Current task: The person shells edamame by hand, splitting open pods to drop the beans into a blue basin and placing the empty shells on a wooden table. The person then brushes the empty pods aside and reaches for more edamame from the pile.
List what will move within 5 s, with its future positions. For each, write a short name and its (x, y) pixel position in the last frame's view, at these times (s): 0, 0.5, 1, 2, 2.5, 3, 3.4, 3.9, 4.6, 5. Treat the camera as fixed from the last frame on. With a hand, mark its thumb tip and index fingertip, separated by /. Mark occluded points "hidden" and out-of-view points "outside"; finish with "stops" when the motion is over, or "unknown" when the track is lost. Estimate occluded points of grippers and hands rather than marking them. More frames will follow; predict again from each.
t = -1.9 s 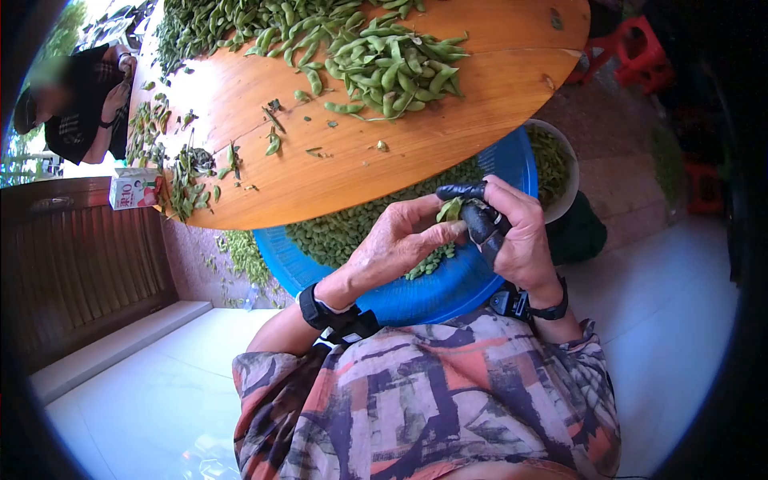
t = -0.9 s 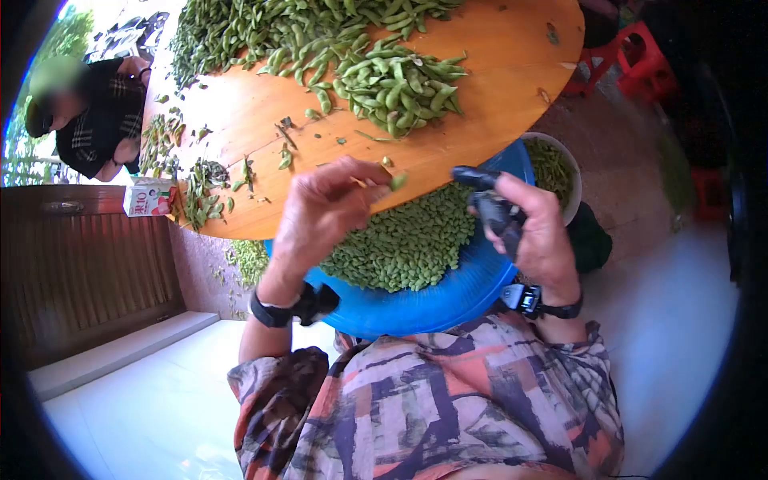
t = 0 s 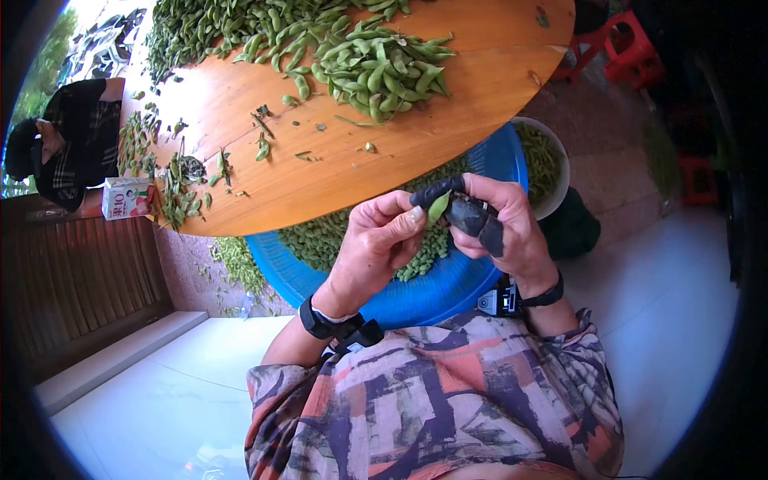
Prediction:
green edamame pod: (438, 208) (423, 209) (433, 202) (432, 217) (521, 177) hidden hidden hidden hidden hidden
short green edamame pod: (290, 101) (290, 101) (290, 101) (290, 101) (290, 101) (337, 132) (390, 171) (427, 197) (434, 209) (435, 221)
left hand: (417, 215)/(425, 216) (423, 212)/(427, 235) (426, 206)/(430, 234) (430, 226)/(451, 222) (437, 273)/(450, 264) (281, 100)/(282, 91) (377, 178)/(379, 168) (424, 200)/(403, 182) (429, 208)/(415, 181) (428, 225)/(416, 212)
right hand: (459, 206)/(448, 220) (447, 218)/(449, 220) (453, 211)/(448, 198) (449, 209)/(437, 186) (543, 172)/(536, 157) (597, 181)/(592, 150) (480, 193)/(468, 200) (457, 209)/(441, 211) (463, 223)/(440, 204) (459, 232)/(452, 218)

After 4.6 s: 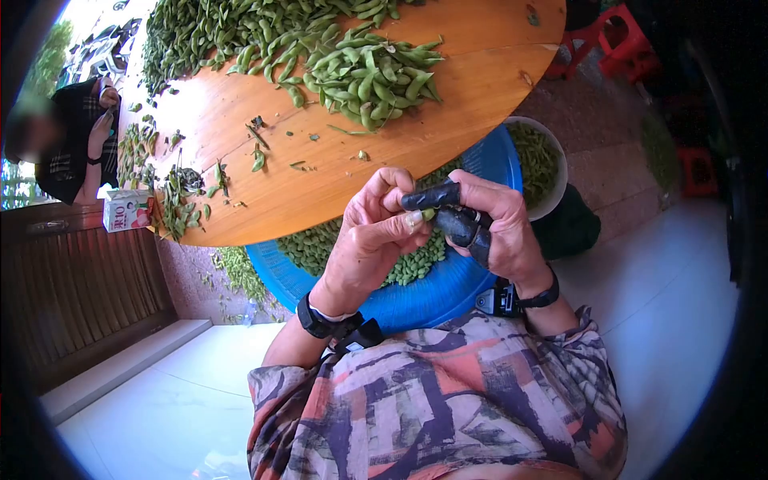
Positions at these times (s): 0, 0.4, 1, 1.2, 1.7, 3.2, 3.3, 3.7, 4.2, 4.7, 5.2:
green edamame pod: (296, 96) (296, 96) (296, 96) (296, 96) (296, 96) (271, 94) (294, 104) (407, 185) (424, 199) (428, 211) (431, 217)
left hand: (421, 213)/(408, 187) (423, 230)/(410, 218) (417, 219)/(428, 244) (415, 214)/(430, 240) (414, 224)/(425, 231) (271, 116)/(268, 110) (289, 129)/(289, 121) (396, 198)/(394, 197) (403, 208)/(407, 211) (425, 214)/(427, 214) (419, 212)/(428, 242)
right hand: (457, 227)/(433, 209) (454, 236)/(446, 223) (447, 226)/(444, 223) (449, 233)/(442, 219) (446, 232)/(436, 219) (541, 159)/(526, 138) (510, 171)/(491, 147) (433, 204)/(416, 197) (452, 200)/(420, 199) (453, 226)/(440, 202) (465, 216)/(449, 224)

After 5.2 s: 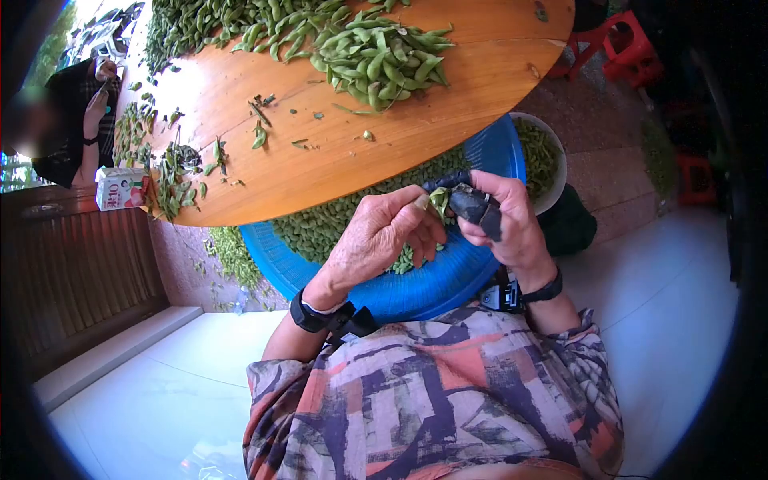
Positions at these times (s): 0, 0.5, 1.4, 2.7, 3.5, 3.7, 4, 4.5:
green edamame pod: (437, 202) (437, 210) (421, 194) (436, 194) (455, 208) (444, 202) (443, 204) (535, 166)
left hand: (425, 195)/(433, 228) (427, 202)/(431, 235) (418, 201)/(426, 200) (437, 195)/(444, 206) (448, 211)/(449, 210) (439, 205)/(450, 194) (430, 206)/(444, 205) (423, 235)/(434, 213)
right hand: (472, 201)/(456, 209) (477, 199)/(457, 206) (445, 219)/(439, 197) (461, 193)/(463, 166) (493, 182)/(458, 179) (462, 186)/(448, 177) (462, 180)/(442, 161) (595, 163)/(552, 140)

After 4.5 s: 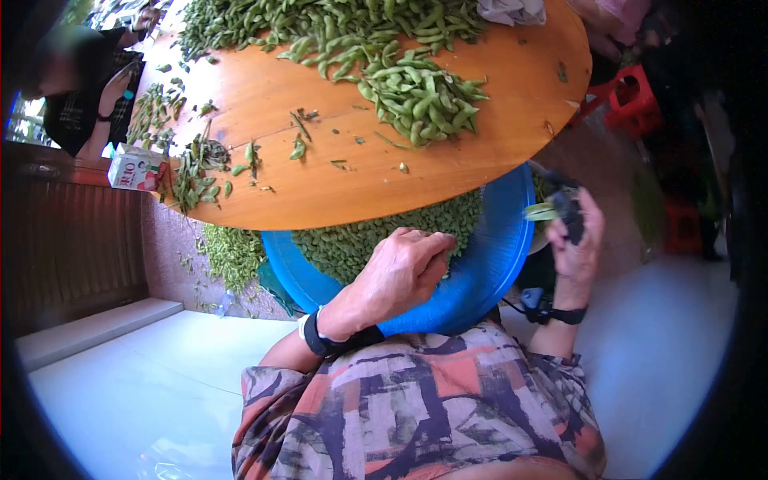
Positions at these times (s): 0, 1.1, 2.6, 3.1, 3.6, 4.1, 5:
pod scraps and stems: (300, 134) (299, 136) (197, 147) stops
left hand: (441, 262)/(452, 244) (384, 210)/(348, 145) (211, 180)/(210, 167) (201, 168)/(197, 163) (201, 168)/(196, 167) (396, 150)/(411, 137) (250, 146)/(251, 130)
right hand: (591, 215)/(556, 192) (577, 209)/(571, 194) (562, 201)/(558, 191) (560, 199)/(555, 187) (559, 197)/(554, 195) (551, 200)/(549, 191) (506, 212)/(497, 190)

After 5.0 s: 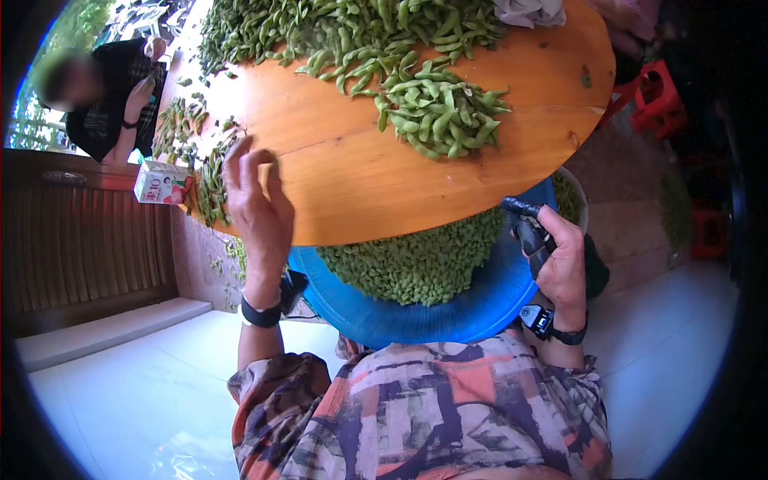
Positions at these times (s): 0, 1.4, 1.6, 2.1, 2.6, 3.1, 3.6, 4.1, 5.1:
green edamame pod: hidden (482, 259) (467, 256) (478, 254) (518, 250) hidden hidden hidden hidden
green edamame pod: hidden hidden hidden hidden hidden hidden (483, 204) (485, 228) (569, 218)
left hand: (271, 168)/(271, 152) (477, 256)/(473, 269) (462, 265)/(452, 267) (472, 252)/(470, 269) (504, 246)/(516, 258) (435, 139)/(435, 126) (474, 215)/(476, 200) (471, 238)/(459, 209) (443, 252)/(450, 250)
right hand: (525, 232)/(517, 209) (505, 268)/(505, 249) (501, 262)/(494, 242) (497, 258)/(494, 238) (554, 244)/(522, 223) (611, 228)/(611, 206) (517, 238)/(498, 228) (508, 235)/(492, 245) (504, 261)/(504, 239)

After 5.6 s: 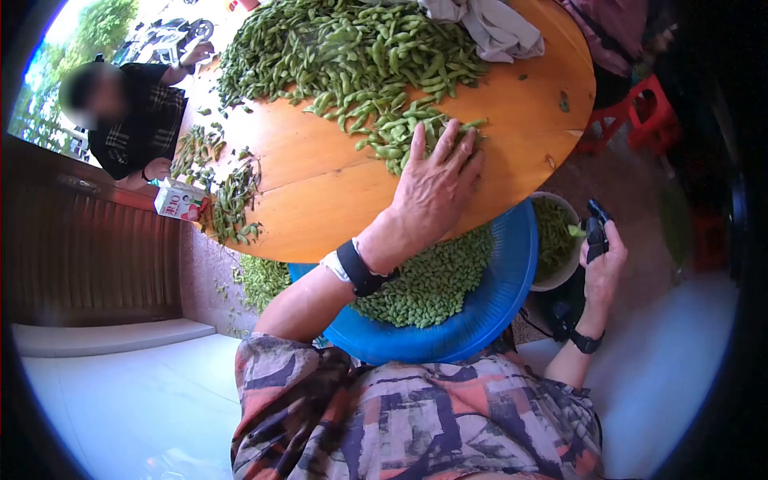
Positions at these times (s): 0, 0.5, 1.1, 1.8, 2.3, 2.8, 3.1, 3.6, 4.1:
bunch of edamame pods: (414, 138) (362, 156) stops
green edamame pod: hidden hidden hidden (402, 183) (439, 230) (451, 240) (455, 242) (458, 237) (463, 241)
left hand: (463, 191)/(479, 152) (393, 190)/(407, 169) (360, 142)/(359, 131) (391, 198)/(392, 202) (435, 240)/(435, 235) (445, 248)/(446, 249) (448, 249)/(446, 253) (448, 244)/(451, 247) (459, 246)/(461, 240)
right hand: (595, 228)/(590, 216) (585, 223)/(581, 229) (546, 219)/(536, 188) (440, 210)/(428, 196) (455, 242)/(442, 222) (473, 252)/(464, 249) (470, 254)/(464, 250) (473, 251)/(464, 239) (474, 253)/(469, 254)

